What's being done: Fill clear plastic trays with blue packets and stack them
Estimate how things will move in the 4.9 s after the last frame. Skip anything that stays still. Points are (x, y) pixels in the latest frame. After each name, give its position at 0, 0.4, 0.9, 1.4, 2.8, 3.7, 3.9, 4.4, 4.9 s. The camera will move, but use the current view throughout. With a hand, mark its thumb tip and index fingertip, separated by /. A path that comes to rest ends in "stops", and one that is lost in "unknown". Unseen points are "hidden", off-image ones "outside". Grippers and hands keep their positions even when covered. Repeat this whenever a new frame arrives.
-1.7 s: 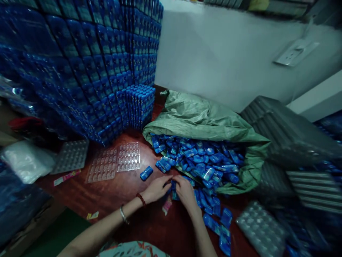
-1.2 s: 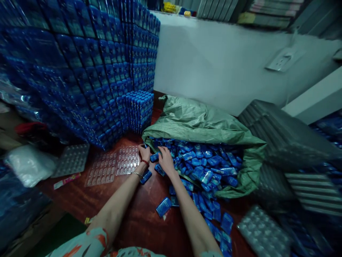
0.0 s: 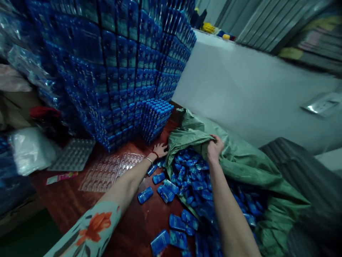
green woven sack: (232, 158) (228, 158) (231, 155) hidden (224, 163) stops
clear plastic tray: (130, 165) (130, 165) (130, 165) (130, 165) (130, 165) (128, 175) (125, 196) (115, 245) (143, 254)
blue packet: hidden hidden hidden hidden hidden hidden hidden (141, 200) (157, 194)
blue packet: hidden hidden hidden hidden hidden (150, 199) (155, 185) (155, 181) (155, 181)
left hand: (167, 152)/(168, 146) (167, 158)/(169, 155) (169, 159)/(171, 157) (170, 180)/(173, 179) (150, 197)/(155, 190) (132, 191)/(135, 189) (131, 218)/(136, 212) (144, 250)/(144, 248) (152, 199)/(161, 197)
right hand: (210, 140)/(207, 135) (209, 140)/(206, 135) (219, 132)/(217, 127) unknown

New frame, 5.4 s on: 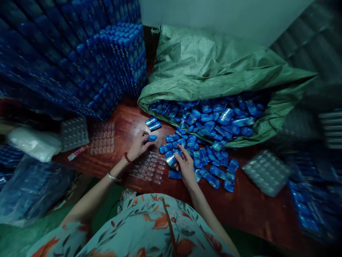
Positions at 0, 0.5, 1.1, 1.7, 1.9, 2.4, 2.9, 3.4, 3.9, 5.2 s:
blue packet: (152, 138) (139, 145) (146, 156) (147, 154) stops
blue packet: (173, 158) (161, 156) (155, 156) (156, 154) (157, 154) stops
blue packet: (155, 126) (155, 126) (155, 126) (155, 126) (155, 126) (157, 125) (133, 136) (148, 161) (149, 159) (148, 156)
blue packet: hidden hidden hidden hidden hidden hidden (170, 161) (158, 160) (158, 158) (158, 156)
blue packet: (151, 121) (151, 121) (151, 121) (151, 121) (151, 121) (151, 121) (151, 121) (151, 121) (151, 121) (130, 157)
blue packet: hidden hidden hidden hidden hidden hidden (170, 136) (170, 136) (170, 136) (163, 163)
left hand: (155, 141)/(154, 140) (141, 145)/(140, 141) (140, 160)/(146, 157) (146, 158)/(152, 157) (150, 157)/(156, 154) (156, 128)/(157, 125) (136, 138)/(135, 132) (146, 163)/(152, 159) (146, 160)/(153, 157) (130, 159)/(128, 152)
right hand: (175, 153)/(175, 147) (164, 158)/(165, 154) (164, 158)/(157, 153) (161, 157)/(155, 154) (162, 156)/(157, 151) (166, 144)/(159, 142) (176, 161)/(174, 155) (164, 162)/(158, 158) (162, 159)/(156, 155) (169, 166)/(162, 162)

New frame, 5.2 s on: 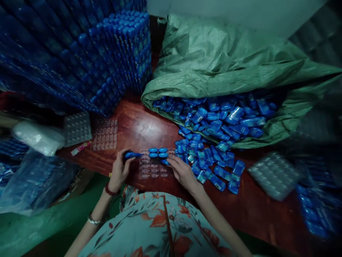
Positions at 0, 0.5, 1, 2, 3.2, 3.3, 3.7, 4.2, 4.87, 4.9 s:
blue packet: (133, 155) (152, 161) (153, 158) stops
blue packet: hidden hidden hidden (145, 167) (152, 163) stops
blue packet: hidden hidden (182, 147) (166, 167) hidden hidden hidden (162, 163) stops
blue packet: hidden hidden hidden hidden (183, 135) (181, 136) (164, 151) (146, 171) (156, 171) (155, 170)
blue packet: hidden hidden hidden hidden hidden hidden (189, 169) (163, 171) (162, 168) (162, 168)
left hand: (133, 156)/(131, 149) (150, 165)/(158, 159) (167, 167)/(174, 159) (144, 169)/(150, 164) (186, 143)/(187, 143) (188, 141)/(188, 141) (171, 157)/(176, 151) (145, 175)/(147, 169) (151, 176)/(160, 170) (151, 176)/(160, 169)
right hand: (173, 166)/(165, 160) (162, 164)/(157, 162) (186, 153)/(183, 144) (169, 170)/(167, 165) (189, 162)/(191, 161) (195, 163)/(195, 161) (193, 170)/(192, 164) (169, 174)/(162, 171) (189, 143)/(190, 136) (189, 142)/(189, 135)

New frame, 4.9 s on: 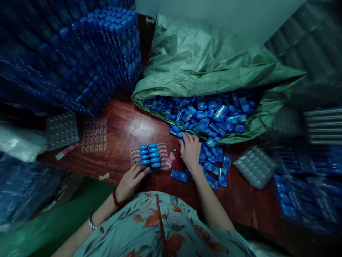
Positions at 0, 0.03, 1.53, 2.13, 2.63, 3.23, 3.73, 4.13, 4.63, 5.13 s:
blue packet: (148, 170) (148, 169) (142, 166) stops
blue packet with loose wrapper: hidden hidden (203, 198) (177, 190) (172, 188) (169, 188) (179, 186) (182, 197) (210, 222) hidden
left hand: (143, 176)/(152, 168) (143, 176)/(152, 168) (148, 177)/(150, 166) (165, 184)/(164, 190) (161, 180)/(161, 186) (155, 179)/(156, 183) (152, 172)/(154, 177) (177, 195)/(180, 199) (170, 186)/(174, 182) unknown
right hand: (180, 141)/(180, 134) (180, 140)/(180, 133) (209, 204)/(210, 192) (182, 194)/(178, 184) (178, 193)/(173, 180) (175, 196)/(177, 183) (189, 191)/(187, 184) (189, 195)/(185, 191) (215, 228)/(214, 227) (188, 155)/(188, 146)

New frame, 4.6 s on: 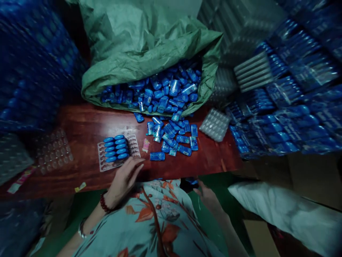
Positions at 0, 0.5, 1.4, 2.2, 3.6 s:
clear plastic tray: (119, 152) (117, 149) (110, 140) stops
blue packet: (139, 117) (139, 117) (138, 119) (112, 162) (120, 163)
blue packet: hidden hidden (157, 123) (143, 152) (135, 151)
right hand: (196, 185)/(196, 186) (156, 136)/(155, 128) (153, 122)/(156, 118) (147, 154)/(142, 150) (141, 153)/(136, 147)

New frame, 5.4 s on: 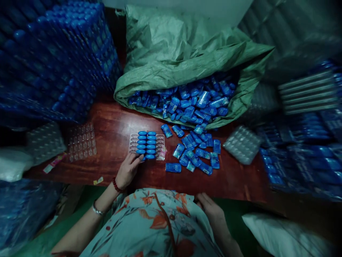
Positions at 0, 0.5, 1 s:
blue packet: (140, 158) (131, 166) (116, 184)
blue packet: (173, 168) (164, 153) (152, 150)
left hand: (139, 160)/(145, 156) (129, 170)/(138, 166) (115, 191)/(121, 183)
right hand: (198, 199)/(192, 194) (169, 150)/(175, 137) (140, 136)/(140, 122)

